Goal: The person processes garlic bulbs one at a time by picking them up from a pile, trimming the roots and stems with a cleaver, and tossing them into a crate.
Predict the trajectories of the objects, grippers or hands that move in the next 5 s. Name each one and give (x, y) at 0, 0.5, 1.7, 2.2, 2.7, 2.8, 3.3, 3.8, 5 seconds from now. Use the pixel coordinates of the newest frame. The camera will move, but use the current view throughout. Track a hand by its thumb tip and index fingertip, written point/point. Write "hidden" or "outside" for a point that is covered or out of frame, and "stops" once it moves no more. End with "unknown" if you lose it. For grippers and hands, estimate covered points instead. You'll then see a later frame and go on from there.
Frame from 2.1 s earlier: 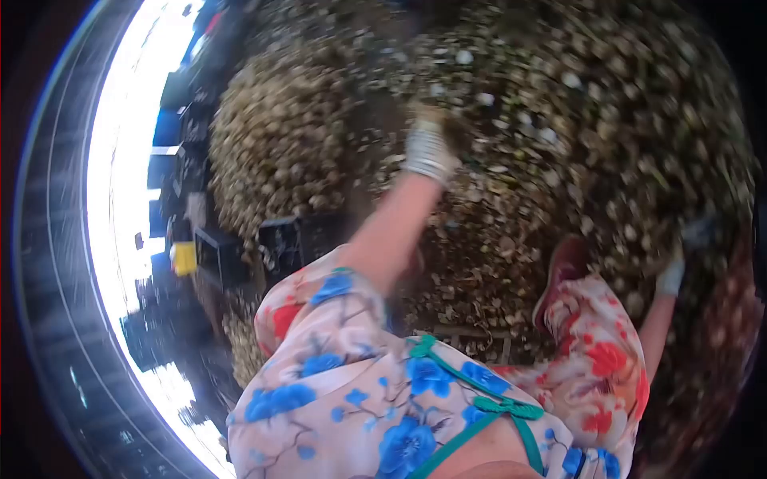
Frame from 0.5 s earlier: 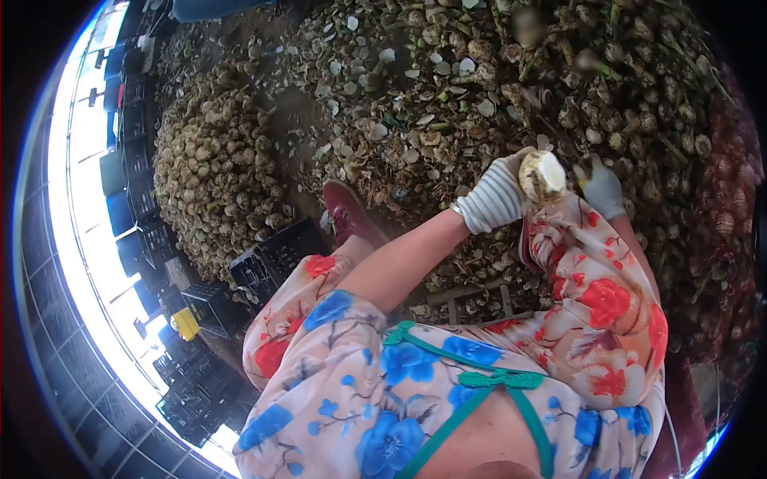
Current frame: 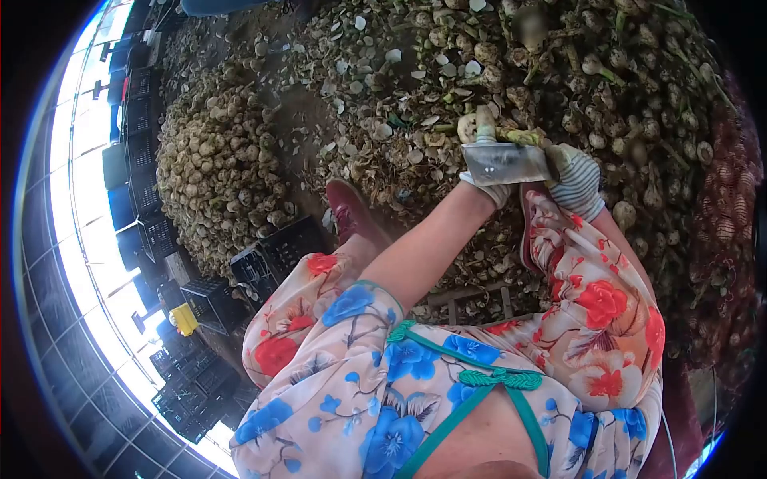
steel cleaver: (509, 163) (602, 125) (536, 157) (508, 181) (604, 125) (593, 111) (579, 88) (529, 185) (511, 177)
garlic bulb: (476, 128) (154, 142) hidden hidden hidden hidden hidden hidden hidden
garlic bulb: hidden hidden (514, 137) (486, 119) (202, 129) hidden hidden hidden hidden
garlic bulb: hidden hidden hidden hidden hidden hidden hidden (502, 116) (473, 119)
left hand: (480, 107)/(515, 116) (189, 112)/(205, 97) (499, 128)/(524, 134) (495, 115)/(496, 118) (222, 122)/(243, 97) (230, 124)/(249, 98) (493, 131)/(502, 138) (511, 136)/(515, 120) (498, 100)/(517, 126)
right hand: (549, 171)/(551, 153) (599, 147)/(614, 140) (564, 172)/(564, 152) (546, 187)/(546, 167) (599, 142)/(613, 138) (593, 130)/(612, 127) (574, 122)/(586, 122) (560, 193)/(560, 170) (551, 182)/(551, 162)

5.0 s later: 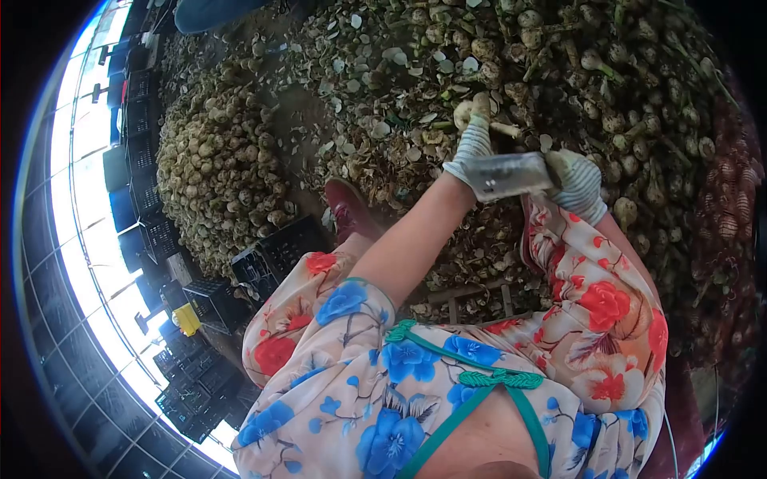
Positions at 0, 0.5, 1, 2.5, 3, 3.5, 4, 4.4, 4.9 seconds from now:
steel cleaver: (509, 175) (606, 115) (559, 109) (498, 162) (658, 158) (576, 135) (541, 140) (526, 160) (551, 139)
garlic bulb: hidden hidden hidden hidden hidden hidden (522, 117) (523, 133) (506, 121)
left hand: (495, 96)/(515, 123) (340, 68)/(355, 76) (496, 118)/(507, 127) (482, 101)/(520, 112) (188, 112)/(211, 99) (488, 125)/(496, 131) (530, 146)/(530, 124) (517, 144)/(531, 147) (523, 142)/(522, 117)
right hand: (550, 179)/(550, 159) (602, 139)/(614, 133) (547, 129)/(562, 92) (543, 164)/(544, 147) (641, 172)/(657, 165) (577, 165)/(587, 154) (569, 173)/(572, 152) (565, 178)/(565, 153) (574, 162)/(580, 147)

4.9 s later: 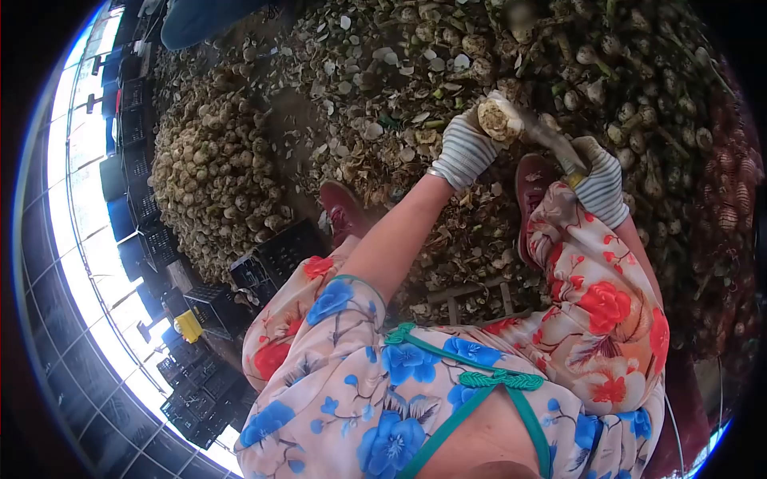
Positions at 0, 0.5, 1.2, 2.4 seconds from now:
steel cleaver: (544, 135) (521, 155) (497, 162) (541, 85)
garlic bulb: (499, 119) (505, 130) (464, 128) hidden
left hand: (516, 139)/(515, 114) (515, 155)/(524, 147) (471, 105)/(494, 109) (512, 149)/(512, 122)
right hand: (569, 158)/(574, 143) (552, 172)/(553, 147) (539, 167)/(541, 149) (532, 138)/(528, 130)

